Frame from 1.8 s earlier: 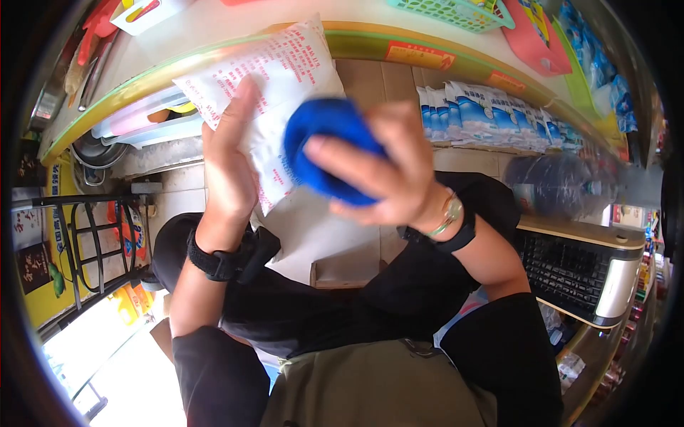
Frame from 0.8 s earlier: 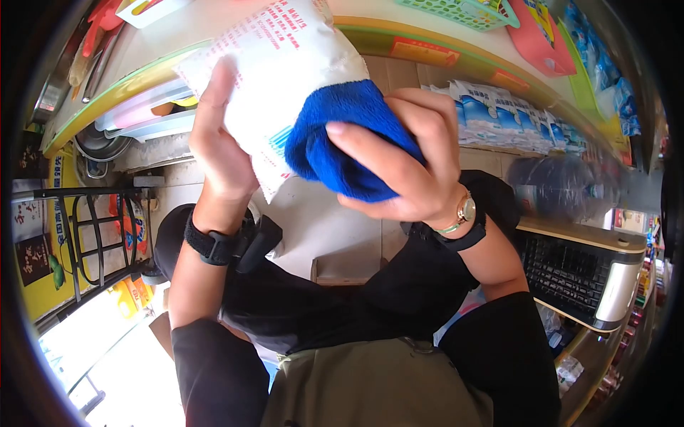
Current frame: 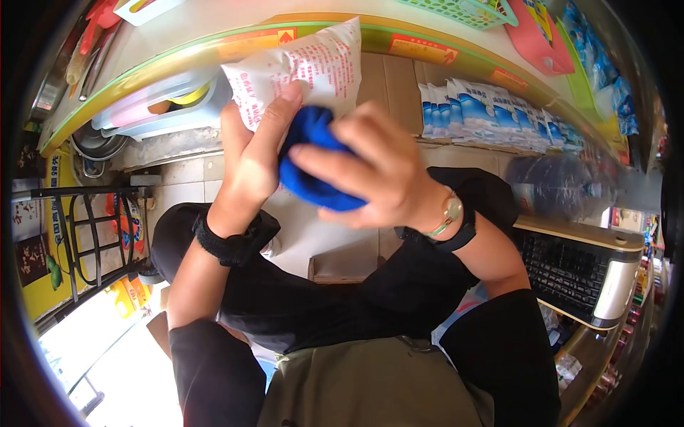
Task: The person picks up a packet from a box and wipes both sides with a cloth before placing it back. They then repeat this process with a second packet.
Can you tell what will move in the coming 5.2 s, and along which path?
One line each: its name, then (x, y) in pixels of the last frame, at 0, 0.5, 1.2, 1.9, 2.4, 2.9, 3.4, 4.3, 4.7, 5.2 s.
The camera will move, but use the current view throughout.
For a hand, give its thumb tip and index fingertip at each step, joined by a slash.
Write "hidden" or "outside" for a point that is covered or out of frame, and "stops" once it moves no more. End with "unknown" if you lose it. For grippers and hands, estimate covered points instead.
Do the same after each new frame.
blue cloth: (318, 160) (401, 72) (351, 135) (349, 126) (388, 79) (339, 162) (364, 88) (340, 148) (381, 86) (349, 116)
white packet with red print: (299, 81) (300, 103) (290, 102) (294, 98) (301, 101) (309, 80) (303, 94) (345, 80) (324, 116) (303, 120)
left hand: (289, 94)/(303, 83) (280, 85)/(290, 65) (285, 100)/(296, 85) (292, 84)/(304, 81) (285, 77)/(300, 75) (296, 98)/(308, 93) (319, 101)/(317, 83) (316, 119)/(313, 74) (317, 121)/(316, 75) (320, 120)/(312, 79)
right hand: (330, 195)/(307, 151) (390, 91)/(403, 50) (343, 170)/(334, 123) (352, 155)/(344, 107) (378, 96)/(383, 57) (348, 199)/(344, 123) (383, 97)/(397, 58) (342, 189)/(345, 113) (375, 106)/(390, 51) (356, 141)/(359, 87)

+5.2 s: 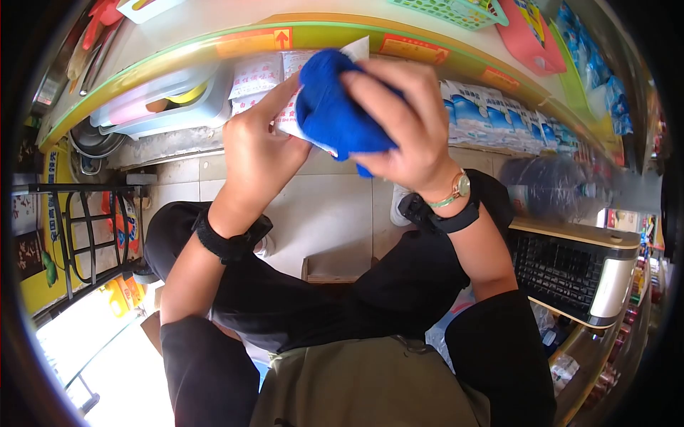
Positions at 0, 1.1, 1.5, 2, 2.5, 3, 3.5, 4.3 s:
blue cloth: (340, 109) (372, 105) (320, 203) (398, 72) (413, 66) (398, 66) (376, 106) (291, 189)
white packet with red print: (297, 115) (323, 119) (326, 86) (303, 104) (213, 85) (322, 127) (287, 108) (283, 64)
left hand: (313, 115)/(306, 76) (323, 120)/(321, 84) (318, 103)/(314, 74) (280, 73)/(299, 59) (200, 71)/(262, 38) (257, 89)/(329, 91) (238, 91)/(310, 76) (219, 60)/(265, 38)
right hand: (347, 134)/(349, 81) (376, 117)/(383, 63) (344, 229)/(312, 158) (412, 82)/(426, 41) (423, 73)/(444, 37) (390, 80)/(412, 34) (364, 138)/(374, 79) (309, 201)/(286, 194)

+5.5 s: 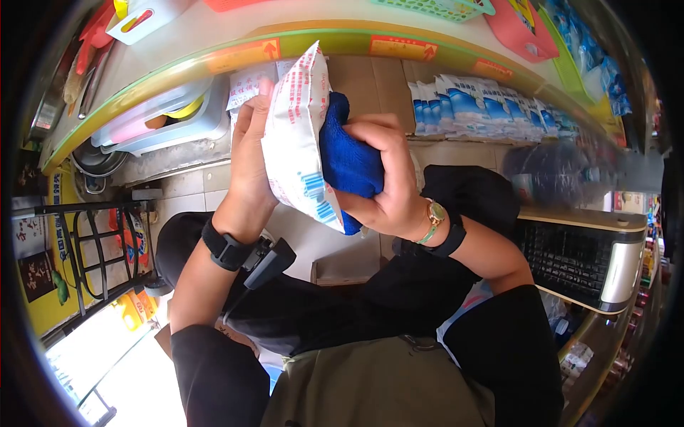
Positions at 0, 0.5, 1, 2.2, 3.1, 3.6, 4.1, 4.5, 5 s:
blue cloth: (348, 155) (355, 137) (374, 105) (341, 144) (328, 143) (405, 105) (459, 102) (448, 112) (394, 147)
white packet with red print: (299, 139) (316, 153) (334, 199) (191, 355) hidden hidden hidden hidden hidden
left hand: (252, 84)/(296, 87) (334, 132)/(343, 118) (309, 221)/(365, 148) (176, 358)/(175, 359) (131, 329)/(130, 324) (230, 120)/(237, 118) (295, 119)/(280, 128) (269, 128)/(275, 143) (290, 95)/(295, 99)
right hand: (331, 187)/(345, 129) (337, 159)/(352, 106) (367, 110)/(365, 76) (342, 138)/(340, 109) (329, 144)/(325, 109) (409, 92)/(401, 61) (468, 81)/(455, 58) (452, 95)/(447, 66) (396, 126)/(391, 109)

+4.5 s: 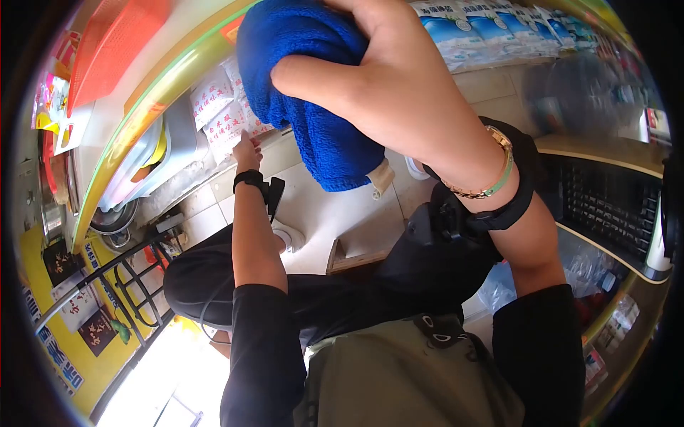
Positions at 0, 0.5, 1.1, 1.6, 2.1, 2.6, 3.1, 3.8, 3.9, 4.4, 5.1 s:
blue cloth: (305, 96) (298, 150) (250, 200) (278, 191) (238, 188) (214, 199) (199, 223) (191, 234) (187, 234) (214, 162) (204, 220)
white packet with red print: (253, 117) (226, 141) (161, 214) (183, 212) (187, 192) (193, 212) (192, 216) (187, 163) (186, 164) (234, 225) (270, 236)
left hand: (244, 129)/(257, 139) (229, 104)/(235, 106) (116, 260)/(114, 229) (115, 259)/(115, 236) (153, 209)/(185, 152) (148, 214)/(176, 162) (152, 215)/(172, 175) (166, 219)/(206, 161) (170, 210)/(204, 157) (161, 224)/(226, 154) (252, 203)/(244, 160)
right hand: (281, 75)/(283, 22) (278, 131)/(285, 99) (239, 168)/(232, 186) (276, 121)/(208, 149) (238, 137)/(202, 151) (197, 167)/(205, 158) (217, 240)/(179, 199) (221, 239)/(171, 238) (210, 235)/(165, 223) (216, 163)/(196, 132) (220, 230)/(186, 204)

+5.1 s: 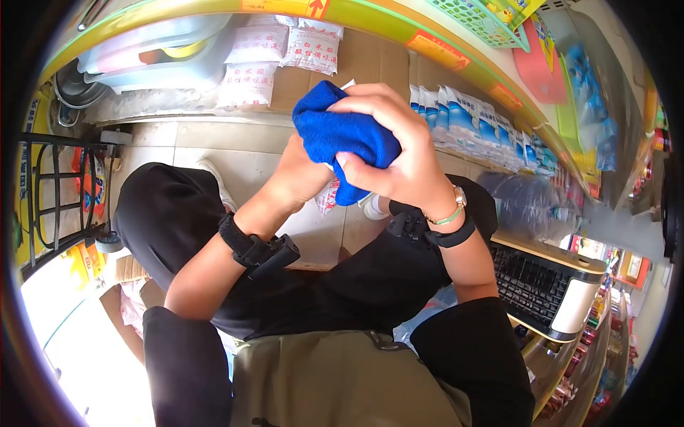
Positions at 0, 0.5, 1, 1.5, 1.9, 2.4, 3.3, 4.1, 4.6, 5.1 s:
blue cloth: (342, 135) (391, 89) (353, 118) (419, 91) (378, 103) (350, 137) (370, 115) (333, 141) (340, 132) (361, 113)
white packet with red print: (328, 192) (342, 137) (326, 153) (339, 134) (330, 150) (329, 154) (327, 161) (286, 124) (293, 112) (287, 113)
left hand: (359, 153)/(360, 116) (354, 170)/(348, 113) (358, 169)/(344, 117) (352, 168)/(342, 113) (348, 179)/(346, 115) (356, 170)/(360, 118) (329, 178)/(344, 122) (265, 110)/(301, 83) (282, 108)/(321, 82) (240, 98)/(292, 68)
right hand: (345, 154)/(342, 108) (384, 94)/(399, 64) (357, 145)/(356, 99) (411, 98)/(432, 64) (371, 114)/(386, 78) (355, 162)/(358, 110) (368, 119)/(377, 86) (338, 170)/(338, 130) (339, 141)/(346, 106) (356, 122)/(374, 88)

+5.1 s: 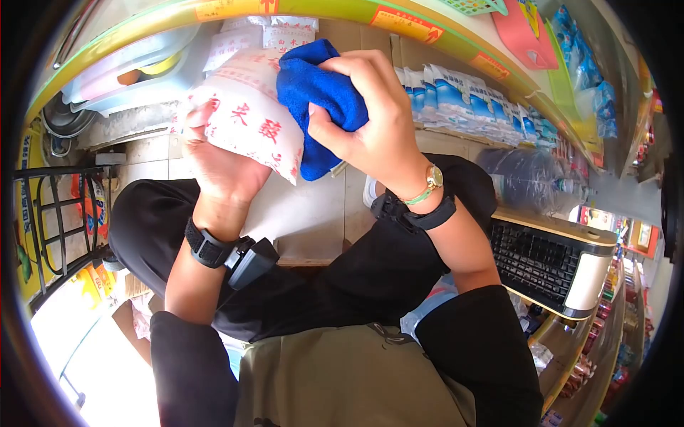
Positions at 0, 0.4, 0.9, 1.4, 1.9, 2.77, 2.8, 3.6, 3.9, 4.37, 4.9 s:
blue cloth: (318, 100) (261, 182) (326, 93) (311, 143) (323, 175) (367, 90) (370, 90) (354, 95) (351, 102) (314, 136) (399, 59)
white packet with red print: (248, 113) (240, 102) (230, 109) (227, 113) (230, 114) (274, 144) (276, 143) (259, 126) (255, 113) (267, 95) (212, 131)
left hand: (199, 106)/(249, 68) (165, 124)/(253, 70) (194, 96)/(251, 68) (224, 102)/(266, 84) (214, 94)/(276, 83) (201, 99)/(295, 91) (201, 100)/(296, 93) (218, 101)/(286, 85) (204, 91)/(278, 67) (229, 95)/(289, 72) (124, 142)/(185, 83)
right hand: (316, 110)/(327, 72) (280, 218)/(264, 178) (326, 121)/(338, 74) (309, 183)/(313, 129) (326, 227)/(325, 163) (364, 119)/(374, 72) (367, 115)/(378, 68) (349, 131)/(360, 84) (352, 135)/(359, 91) (321, 169)/(317, 128) (394, 58)/(408, 27)

